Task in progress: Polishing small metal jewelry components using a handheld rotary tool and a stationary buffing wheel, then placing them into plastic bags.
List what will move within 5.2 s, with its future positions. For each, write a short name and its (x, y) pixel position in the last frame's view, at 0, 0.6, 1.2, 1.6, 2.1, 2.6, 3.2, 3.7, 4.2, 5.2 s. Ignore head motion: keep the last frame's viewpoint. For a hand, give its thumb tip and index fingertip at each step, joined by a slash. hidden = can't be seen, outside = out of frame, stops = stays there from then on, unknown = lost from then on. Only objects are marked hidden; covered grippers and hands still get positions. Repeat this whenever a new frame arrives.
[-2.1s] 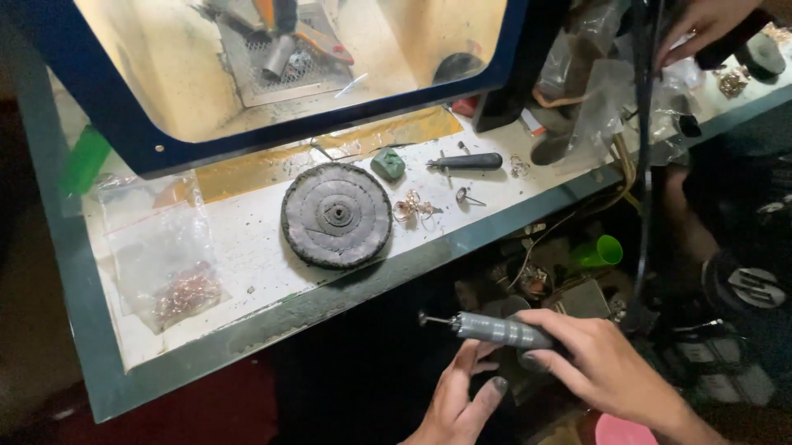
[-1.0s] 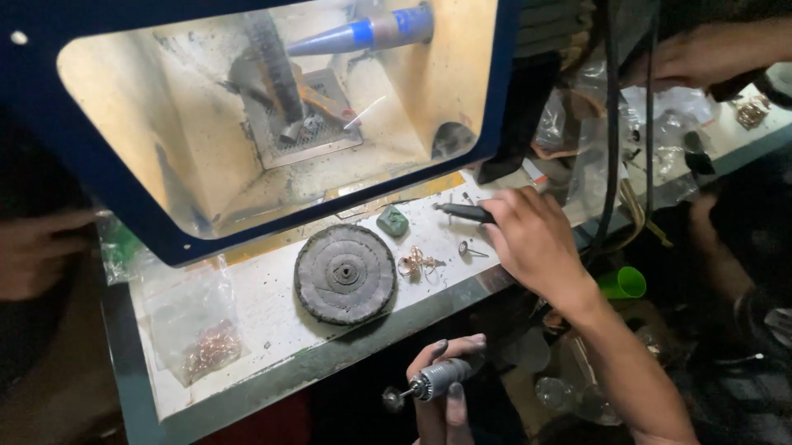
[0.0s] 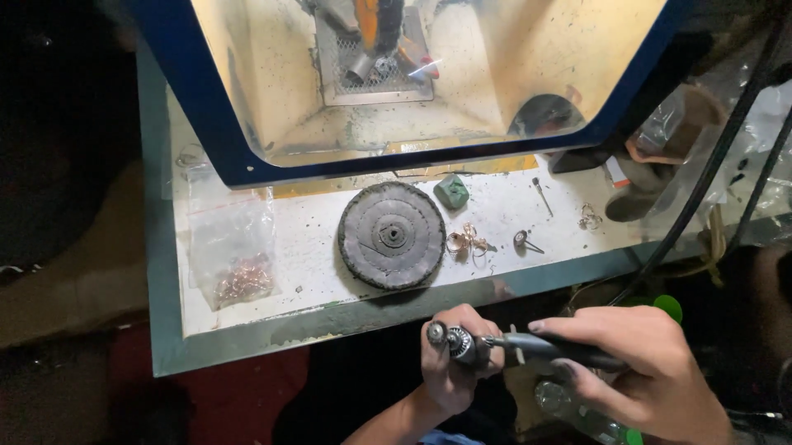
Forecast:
gray rotary tool handpiece: (467, 346) (454, 313) (442, 332) (456, 350) (451, 345) (449, 346) (443, 345) (446, 347) (456, 350) (475, 347)
black-handled chuck key: (551, 350) (563, 326) (510, 325) (509, 353) (515, 350) (511, 352) (482, 334) (480, 343) (488, 358) (571, 258)
small worn dark wheel bit: (437, 334) (429, 304) (420, 306) (447, 338) (437, 337) (440, 342) (426, 339) (433, 340) (454, 341) hidden
left hand: (442, 330)/(484, 361) (438, 323)/(463, 296) (422, 323)/(462, 299) (434, 332)/(483, 330) (434, 330)/(480, 329) (437, 339)/(472, 330) (426, 332)/(459, 341) (425, 332)/(461, 343) (447, 340)/(474, 349) (459, 348)/(481, 346)
right hand: (559, 366)/(536, 326) (568, 343)/(557, 303) (515, 337)/(498, 307) (516, 373)/(489, 343) (522, 370)/(504, 333) (519, 372)/(502, 331) (505, 346)/(488, 326) (473, 301)/(500, 310) (450, 339)/(444, 322) (534, 248)/(556, 215)

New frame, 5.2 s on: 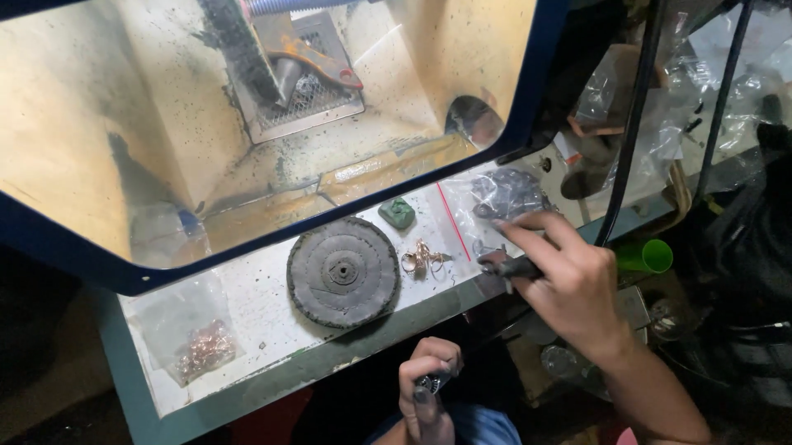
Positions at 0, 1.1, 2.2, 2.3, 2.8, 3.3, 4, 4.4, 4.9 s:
gray rotary tool handpiece: (439, 377) (487, 290) (508, 283) (509, 285) (496, 287) (485, 285) (482, 278) (476, 291) (487, 321)
black-handled chuck key: (520, 267) (606, 213) (558, 276) (555, 274) (541, 275) (556, 267) (700, 274) (590, 310) (653, 261)
clear zip bag of polishing bits: (499, 204) (550, 214) (545, 232) (544, 230) (538, 227) (535, 233) (529, 242) (527, 245) (576, 211)
left hand: (421, 385)/(447, 373) (534, 281)/(518, 261) (535, 266)/(539, 248) (541, 270)/(540, 248) (530, 269)/(530, 247) (524, 265)/(518, 246) (514, 261)/(504, 235) (508, 269)/(498, 250) (515, 301)/(514, 285)
right hand: (485, 259)/(500, 222) (558, 227)/(572, 229) (565, 276)/(551, 243) (563, 276)/(544, 237) (564, 244)/(539, 228) (564, 271)/(551, 243) (625, 237)/(634, 241) (551, 277)/(565, 252) (602, 219)/(602, 220)

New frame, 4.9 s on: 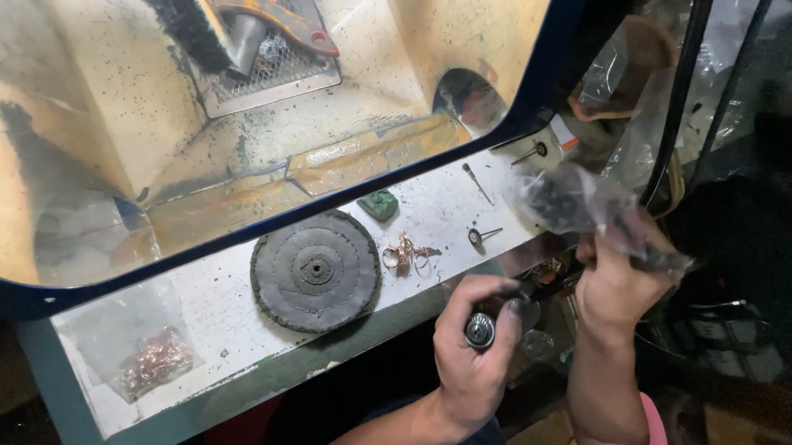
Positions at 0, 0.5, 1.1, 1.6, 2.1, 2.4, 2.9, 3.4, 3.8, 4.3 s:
gray rotary tool handpiece: (481, 328) (460, 371) (425, 374) (413, 365) (431, 369) (434, 371) (428, 369) (422, 368) (413, 366) (372, 373)
black-handled chuck key: (656, 260) (726, 202) (669, 180) (624, 304) (514, 346) (464, 369) (452, 369) (436, 383) (394, 404) (431, 348)
clear zip bag of polishing bits: (575, 203) (631, 146) (593, 149) (568, 160) stops
light bristle wheel bit: hidden hidden hidden (539, 244) (471, 351) (435, 364) (430, 363) (416, 366) (390, 371) (350, 364)
left hand: (513, 306)/(512, 288) (489, 347)/(487, 338) (453, 353)/(448, 342) (402, 374)/(410, 357) (413, 376)/(453, 352) (416, 377)/(448, 351) (410, 372)/(447, 353) (407, 372)/(447, 351) (406, 370)/(437, 344) (353, 368)/(382, 351)
right hand: (604, 213)/(604, 214) (660, 169)/(664, 190) (643, 148)/(677, 139) (569, 279)/(559, 247) (486, 358)/(487, 340) (445, 372)/(448, 350) (434, 375)/(445, 356) (422, 382)/(430, 360) (412, 388)/(404, 371) (475, 358)/(451, 285)

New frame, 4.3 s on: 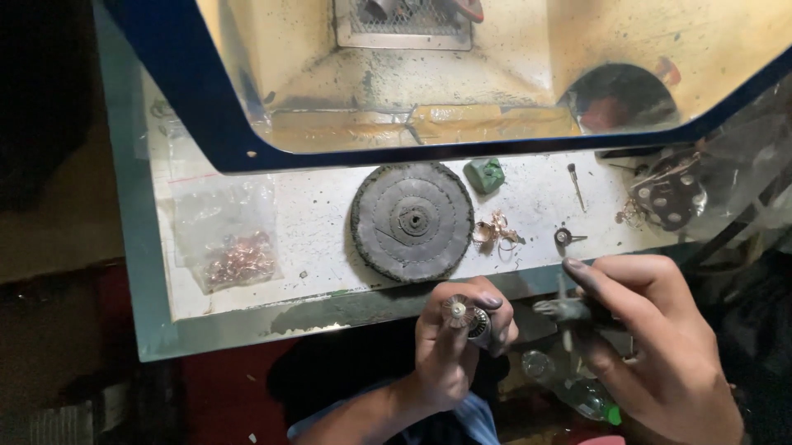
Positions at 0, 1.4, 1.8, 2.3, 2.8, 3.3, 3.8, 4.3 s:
gray rotary tool handpiece: (478, 325) (483, 357) (481, 360) (496, 383) (489, 356) (511, 383) (498, 349) (456, 345)
black-handled chuck key: (579, 310) (539, 374) (524, 369) (521, 384) (633, 268) (611, 204) stops
light bristle wheel bit: (455, 311) (467, 358) (470, 362) (503, 396) (495, 374) (532, 378) (494, 342) (423, 359)
left hand: (461, 315)/(490, 308) (470, 350)/(502, 306) (472, 358)/(499, 317) (525, 371)/(512, 371) (505, 368)/(501, 342) (543, 376)/(553, 356) (517, 339)/(538, 355) (428, 366)/(434, 336)
right hand: (594, 337)/(579, 263) (575, 403)/(551, 350) (562, 391)/(558, 351) (554, 392)/(557, 368) (644, 287)/(662, 248) (629, 254)/(623, 230) (518, 370)/(494, 352) (455, 353)/(457, 327)

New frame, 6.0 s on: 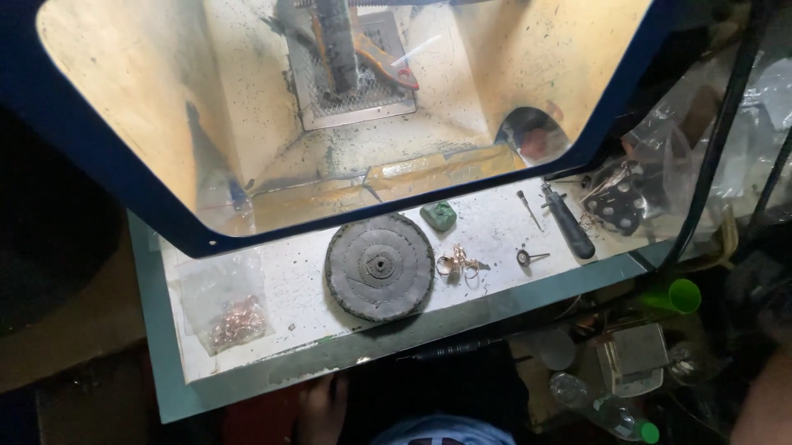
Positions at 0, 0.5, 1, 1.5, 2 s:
dark gray rectangular block: hidden hidden hidden (420, 394) (395, 413)
left hand: (342, 378)/(340, 371) (339, 376)/(333, 363) (381, 404)/(386, 390) (400, 423)/(392, 409) (376, 422)/(350, 413)

